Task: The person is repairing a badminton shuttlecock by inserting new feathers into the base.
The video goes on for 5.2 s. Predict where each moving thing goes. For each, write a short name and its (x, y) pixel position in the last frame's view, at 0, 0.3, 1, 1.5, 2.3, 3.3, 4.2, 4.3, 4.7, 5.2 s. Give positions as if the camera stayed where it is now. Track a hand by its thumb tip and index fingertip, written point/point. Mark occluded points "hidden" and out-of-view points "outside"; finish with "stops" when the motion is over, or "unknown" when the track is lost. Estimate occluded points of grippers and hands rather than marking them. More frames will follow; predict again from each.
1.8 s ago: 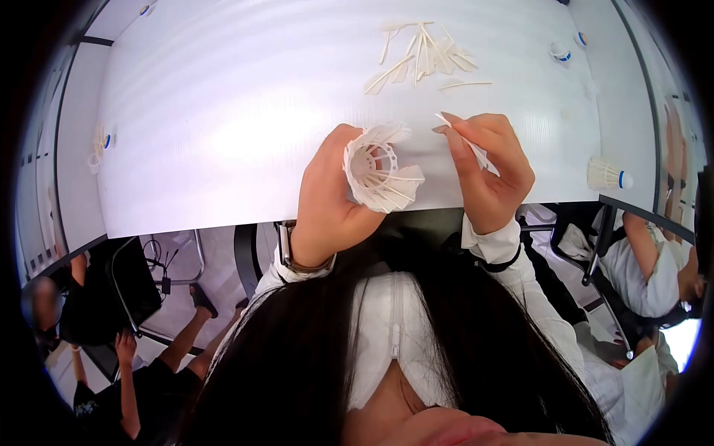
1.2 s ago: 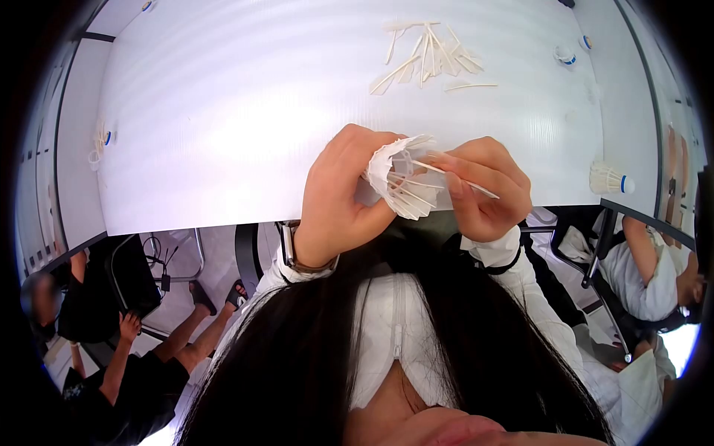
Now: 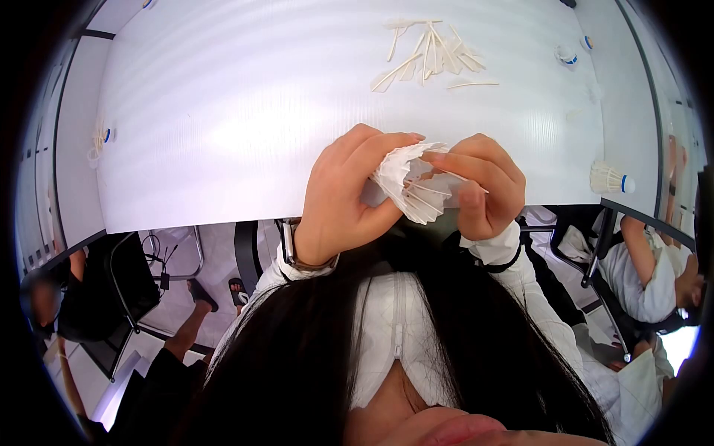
white feather shuttlecock: (408, 181) (410, 180) (409, 181) (415, 189) (413, 185) (410, 179) (410, 177) (410, 178) (385, 173) (387, 173)
white feather: (457, 176) (450, 180) (440, 165) (436, 165) (435, 161) (432, 163) (433, 160) (434, 160) (415, 160) (416, 159)
left hand: (413, 186)/(418, 141) (411, 190)/(416, 143) (412, 193)/(409, 160) (411, 200)/(413, 168) (413, 197)/(411, 163) (416, 194)/(409, 153) (418, 190)/(406, 151) (416, 189)/(407, 151) (413, 181)/(395, 157) (413, 183)/(398, 154)
right hand: (448, 175)/(438, 161) (472, 199)/(480, 170) (458, 159)/(461, 162) (445, 162)/(454, 166) (439, 166)/(448, 172) (472, 131)/(478, 122) (452, 132)/(462, 108) (448, 133)/(463, 105) (448, 132)/(460, 100) (461, 127)/(460, 104)

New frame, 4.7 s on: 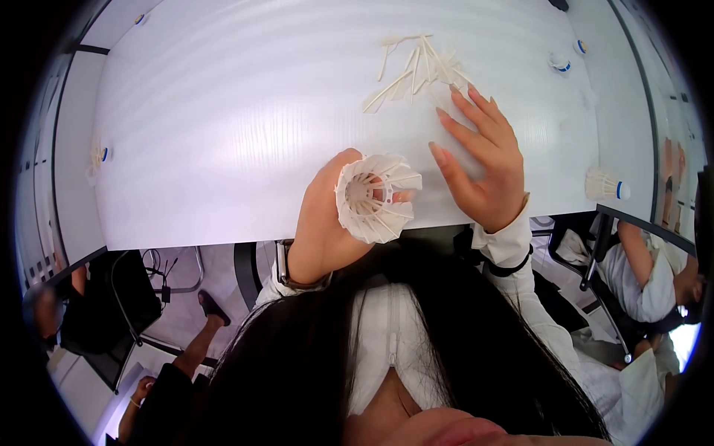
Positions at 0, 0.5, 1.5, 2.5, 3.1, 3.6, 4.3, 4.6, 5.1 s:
white feather shuttlecock: (375, 196) (376, 196) (358, 209) (392, 226) (387, 223) (385, 219) (390, 185) (402, 201) (404, 203)
white feather: hidden hidden (395, 146) (448, 177) (445, 181) (452, 177) (484, 200) (461, 217) (455, 210)
left hand: (402, 204)/(384, 180) (403, 205)/(387, 177) (388, 215)/(381, 188) (398, 225)/(399, 207) (399, 220)/(395, 205) (398, 222)/(389, 205) (400, 212)/(390, 164) (401, 218)/(403, 178) (404, 214)/(406, 173)
right hand: (437, 152)/(448, 119) (450, 147)/(448, 123) (468, 258)/(411, 152) (474, 150)/(453, 145) (462, 159)/(437, 157) (446, 171)/(432, 163) (484, 193)/(488, 184) (453, 207)/(459, 208) (438, 204)/(443, 198)

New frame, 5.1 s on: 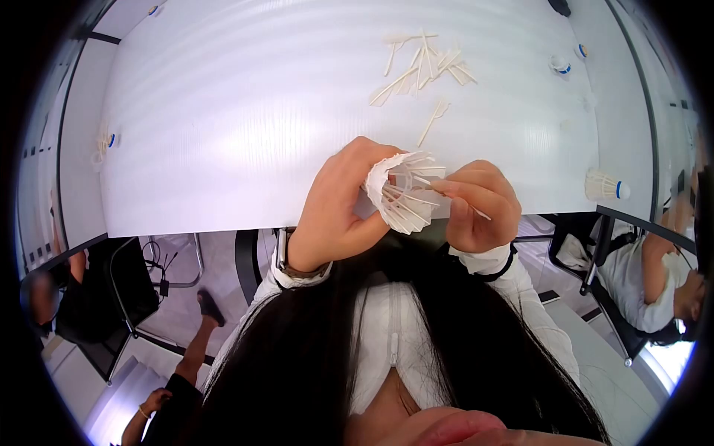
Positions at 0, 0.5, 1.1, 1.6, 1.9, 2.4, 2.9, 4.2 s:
white feather: (452, 196) (450, 194) (443, 195) (440, 186) (434, 181) (437, 185) (435, 185) (431, 190)
right hand: (435, 191)/(439, 183) (435, 187)/(441, 181) (447, 200)/(456, 182) (453, 189)/(457, 194) (444, 189)/(449, 195) stops

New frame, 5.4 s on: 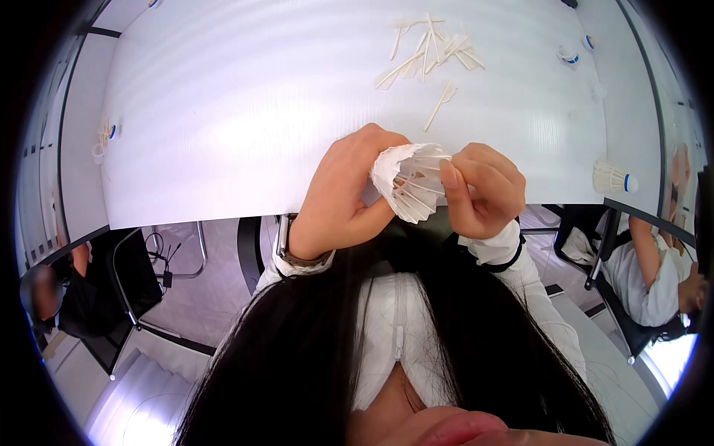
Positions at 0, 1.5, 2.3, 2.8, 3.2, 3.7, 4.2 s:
white feather shuttlecock: (408, 181) (401, 161) (369, 164) (292, 166) (315, 166) (346, 183) (341, 178)
white feather: hidden (466, 58) (471, 61) (397, 132) (401, 143) (413, 154) (419, 146)
left hand: (404, 188)/(409, 152) (399, 180)/(392, 134) (386, 171)/(376, 137) (365, 140)/(365, 110) (376, 138)/(377, 116) (390, 170)/(386, 124) (387, 160)/(382, 117)
right hand: (441, 164)/(446, 174) (455, 118)/(478, 84) (488, 113)/(490, 81) (479, 175)/(454, 152) (474, 174)/(451, 160) (433, 148)/(443, 145) (452, 134)/(459, 149)

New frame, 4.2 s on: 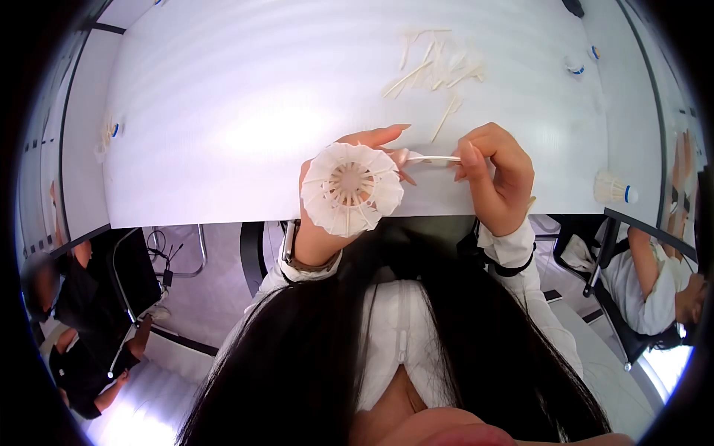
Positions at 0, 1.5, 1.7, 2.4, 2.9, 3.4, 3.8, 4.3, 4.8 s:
white feather shuttlecock: (350, 187) (361, 176) (366, 176) (374, 192) (374, 195) (377, 196) (386, 196) stops
white feather: (427, 158) (471, 121) (486, 124) (460, 160) (460, 157) (460, 162) (462, 172) (458, 166) (456, 164)
left hand: (395, 171)/(392, 128) (406, 164)/(397, 129) (406, 165)/(401, 134) (413, 186)/(405, 172) (408, 198)/(404, 173) (410, 193)/(404, 171) (418, 192)/(413, 174) (416, 198)/(401, 188) (412, 189)/(402, 185)
right hand: (460, 147)/(466, 162) (469, 139)/(472, 123) (473, 139)/(479, 127) (463, 156)/(445, 158) (500, 141)/(496, 143) (455, 161)/(454, 154) (453, 174)/(447, 163) (459, 161)/(463, 166) (452, 168)/(446, 162)

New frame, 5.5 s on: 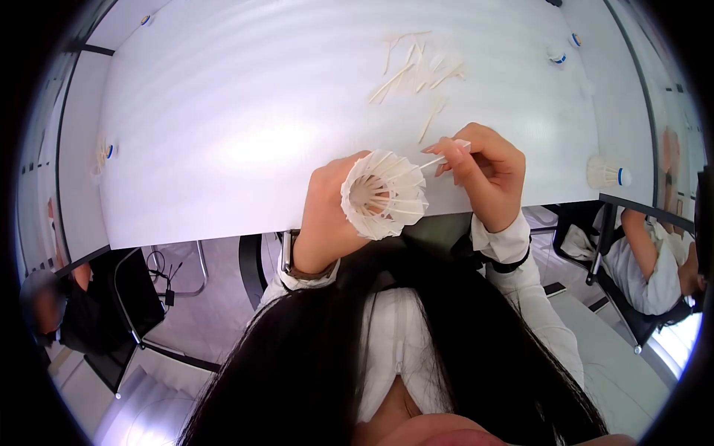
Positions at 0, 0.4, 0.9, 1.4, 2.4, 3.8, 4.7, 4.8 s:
white feather shuttlecock: (382, 195) (383, 191) (399, 183) (401, 187) (405, 190) (408, 192) stops
white feather: (445, 155) (481, 166) (467, 199) (463, 190) (436, 182) (435, 181) (430, 189) (430, 189)
left hand: (404, 202)/(394, 177) (406, 192)/(399, 171) (403, 197)/(402, 148) (395, 187)/(409, 151) (403, 191)/(405, 159) (394, 192)/(406, 165) stops
right hand: (443, 150)/(440, 155) (508, 155)/(502, 162) (457, 190)/(469, 189) (447, 180)/(462, 179) (441, 179)/(451, 185) (432, 190)/(448, 189) (422, 199)/(442, 199) (423, 196)/(440, 196)

